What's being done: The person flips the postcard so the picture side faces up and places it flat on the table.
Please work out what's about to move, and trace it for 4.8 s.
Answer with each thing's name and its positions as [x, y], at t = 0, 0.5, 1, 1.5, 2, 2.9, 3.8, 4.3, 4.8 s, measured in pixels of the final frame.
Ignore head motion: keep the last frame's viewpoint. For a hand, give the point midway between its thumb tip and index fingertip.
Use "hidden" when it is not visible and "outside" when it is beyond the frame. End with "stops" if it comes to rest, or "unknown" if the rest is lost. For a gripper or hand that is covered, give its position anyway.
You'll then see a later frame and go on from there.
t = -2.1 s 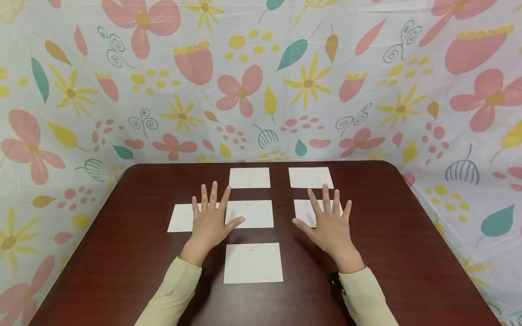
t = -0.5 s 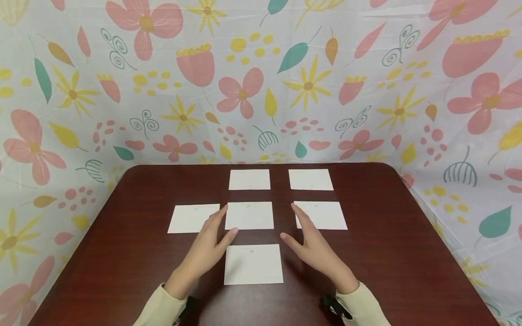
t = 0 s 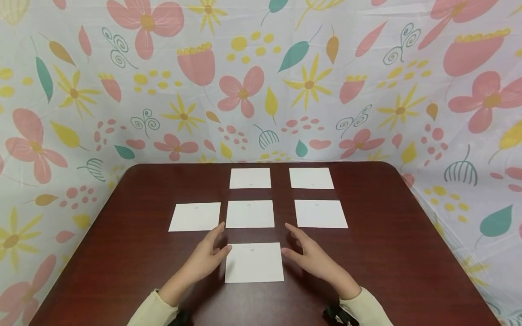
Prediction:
teal postcard with white back: [254, 263] [254, 263] [254, 263] [254, 261] [255, 254] [253, 241] [251, 229] [252, 232] [250, 237]
left hand: [236, 235] [238, 247] [240, 249] [238, 248] [237, 250] [233, 238] [225, 228] [229, 231] [231, 236]
right hand: [291, 236] [289, 252] [287, 256] [287, 254] [287, 249] [287, 237] [290, 229] [291, 229] [288, 235]

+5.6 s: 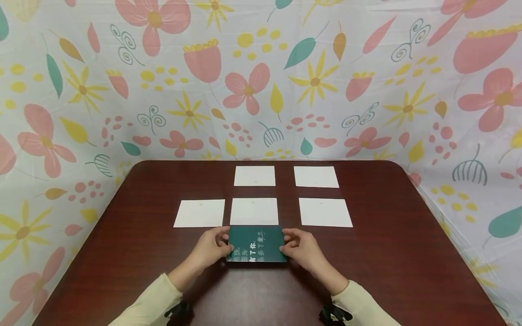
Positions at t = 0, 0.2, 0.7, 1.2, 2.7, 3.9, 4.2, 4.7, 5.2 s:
left hand: [240, 238] [240, 241] [239, 245] [240, 246] [193, 206] [184, 204] stops
right hand: [290, 240] [288, 245] [285, 248] [285, 249] [242, 216] [224, 208] stops

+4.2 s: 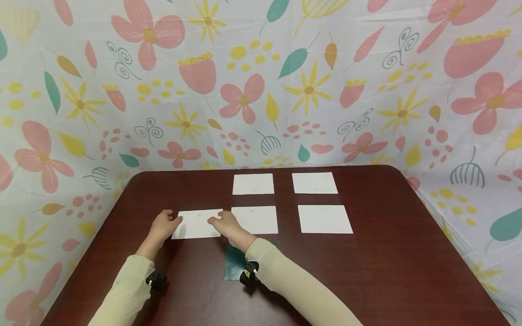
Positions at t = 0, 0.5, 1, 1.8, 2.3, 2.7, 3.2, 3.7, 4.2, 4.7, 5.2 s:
teal postcard with white back: [198, 224] [196, 227] [195, 222] [194, 208] [192, 202] [191, 202] [192, 206] [194, 209] [197, 214] [197, 218] [196, 220]
left hand: [184, 215] [186, 214] [182, 214] [178, 202] [173, 197] [167, 196] [174, 203] [178, 205] [184, 209] [187, 215] [187, 216]
right hand: [222, 217] [222, 217] [221, 218] [223, 204] [222, 200] [222, 200] [222, 202] [225, 204] [227, 210] [227, 212] [225, 215]

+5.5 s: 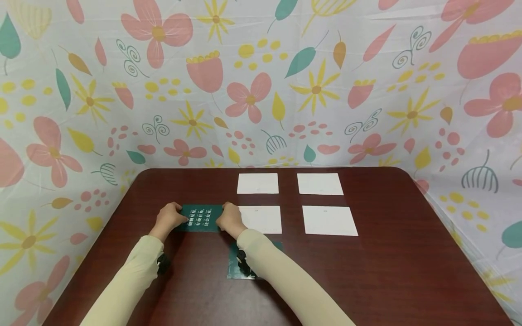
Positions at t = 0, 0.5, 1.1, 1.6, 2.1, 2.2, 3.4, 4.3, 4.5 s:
pale pink postcard with red text: [258, 219] [258, 219] [258, 219] [258, 219] [257, 220] [258, 220] [258, 215] [256, 208] [256, 210]
left hand: [192, 214] [203, 205] [229, 202] [238, 207] [243, 210] [243, 210] [243, 213] [241, 209] [239, 209]
right hand: [230, 214] [242, 199] [273, 196] [289, 204] [289, 213] [289, 213] [291, 211] [289, 205] [291, 203]

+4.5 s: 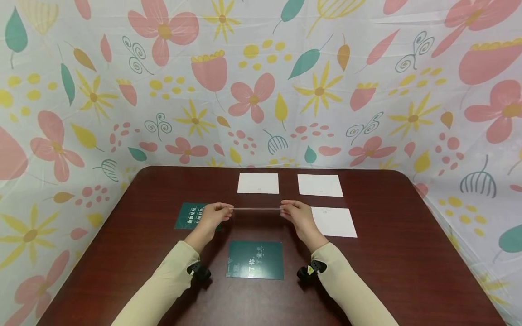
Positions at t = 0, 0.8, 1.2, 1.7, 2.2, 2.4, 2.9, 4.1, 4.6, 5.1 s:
left hand: [240, 208] [240, 208] [243, 210] [244, 213] [245, 215] [246, 217] [246, 217] [279, 206] [302, 209] [309, 213]
right hand: [291, 204] [288, 207] [287, 210] [285, 214] [285, 216] [285, 216] [286, 215] [323, 208] [350, 213] [363, 216]

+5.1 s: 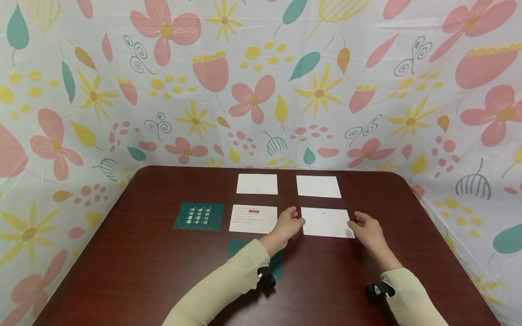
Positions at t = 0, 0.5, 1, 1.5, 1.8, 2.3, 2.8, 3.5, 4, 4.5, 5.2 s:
white postcard with dark text: [327, 222] [327, 222] [328, 222] [328, 221] [327, 219] [327, 218] [326, 213] [327, 210] [325, 214] [324, 219] [325, 222]
right hand: [361, 217] [358, 217] [359, 217] [360, 217] [359, 215] [358, 214] [359, 210] [361, 204] [357, 209] [354, 215] [354, 220]

